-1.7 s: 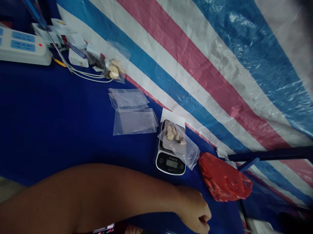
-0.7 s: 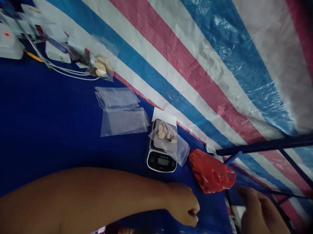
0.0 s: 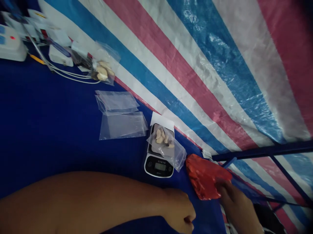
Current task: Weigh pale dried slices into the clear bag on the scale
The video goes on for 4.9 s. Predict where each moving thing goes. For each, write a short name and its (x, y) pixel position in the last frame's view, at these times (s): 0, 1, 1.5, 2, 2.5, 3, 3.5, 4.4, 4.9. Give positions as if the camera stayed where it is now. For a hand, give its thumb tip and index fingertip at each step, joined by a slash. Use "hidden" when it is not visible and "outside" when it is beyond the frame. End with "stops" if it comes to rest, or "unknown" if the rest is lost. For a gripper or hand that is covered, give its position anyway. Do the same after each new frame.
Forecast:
clear bag with pale slices: (166, 144) (184, 139) (180, 140) (169, 140) (169, 140) (172, 143) (168, 139) (166, 139) (165, 139)
red plastic bag: (207, 177) (228, 189) stops
long pale dried slice: hidden hidden hidden hidden hidden (189, 163) (181, 163) (182, 176) (182, 176)
small bunch of pale dried slices: hidden hidden hidden (192, 155) (208, 152) hidden hidden (180, 156) (180, 160)
left hand: outside/(182, 225) (188, 133)/(182, 130) (184, 133)/(177, 130) (159, 116)/(150, 121) (154, 116)/(153, 117) (177, 148)/(183, 145) (174, 151)/(180, 150) (163, 125)/(163, 119) (163, 126)/(161, 122)
right hand: (214, 183)/(212, 184) (203, 152)/(201, 150) (186, 150)/(187, 142) (196, 154)/(195, 158) (211, 152)/(207, 151) (188, 152)/(182, 153) (178, 151)/(175, 147) (188, 150)/(187, 146) (183, 159)/(178, 154)

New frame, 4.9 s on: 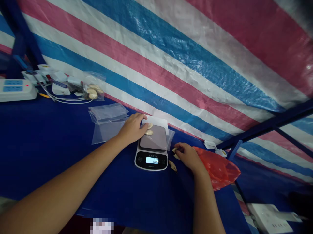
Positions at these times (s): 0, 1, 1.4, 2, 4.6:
red plastic bag: (219, 169) (219, 169) (219, 169) (208, 168) (206, 167)
small bunch of pale dried slices: (176, 153) (155, 131) stops
left hand: (148, 124)/(147, 120) (146, 126)/(146, 125) (145, 121)/(145, 122) (135, 118)/(136, 119) (136, 119)/(137, 121)
right hand: (178, 152)/(173, 148) (168, 138)/(166, 138) (185, 139)/(181, 137) (216, 173)/(215, 163) (206, 162)/(208, 159)

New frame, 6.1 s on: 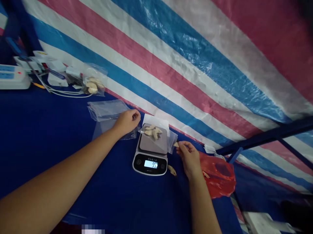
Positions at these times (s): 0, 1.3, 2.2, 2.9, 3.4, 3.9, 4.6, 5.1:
red plastic bag: (218, 176) (218, 176) (218, 176) (218, 176) (218, 176) (215, 179) (232, 175) (234, 177)
small pale dried slice: (177, 144) (169, 144) (169, 144) hidden hidden hidden hidden hidden
left hand: (140, 118)/(140, 119) (140, 118)/(140, 119) (141, 118)/(140, 120) (140, 119)/(140, 120) (140, 118)/(140, 119) (141, 119)/(141, 120) (185, 148)/(189, 141) (207, 168)/(213, 161)
right hand: (178, 143)/(179, 144) (180, 145)/(178, 146) (170, 146)/(169, 140) (169, 146)/(169, 144) (260, 189)/(257, 184) (211, 151)/(208, 159) (212, 159)/(208, 158) (201, 156)/(200, 158)

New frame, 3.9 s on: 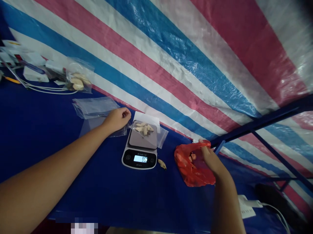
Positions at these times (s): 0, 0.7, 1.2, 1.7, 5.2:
red plastic bag: (195, 164) (210, 161) (213, 164) (215, 166) (195, 159)
left hand: (130, 116)/(130, 117) (170, 140)/(174, 133) (192, 158)/(198, 152) (184, 146)/(188, 144) unknown
right hand: (196, 143)/(194, 150) (197, 150)/(194, 150) (188, 149)/(188, 151) unknown

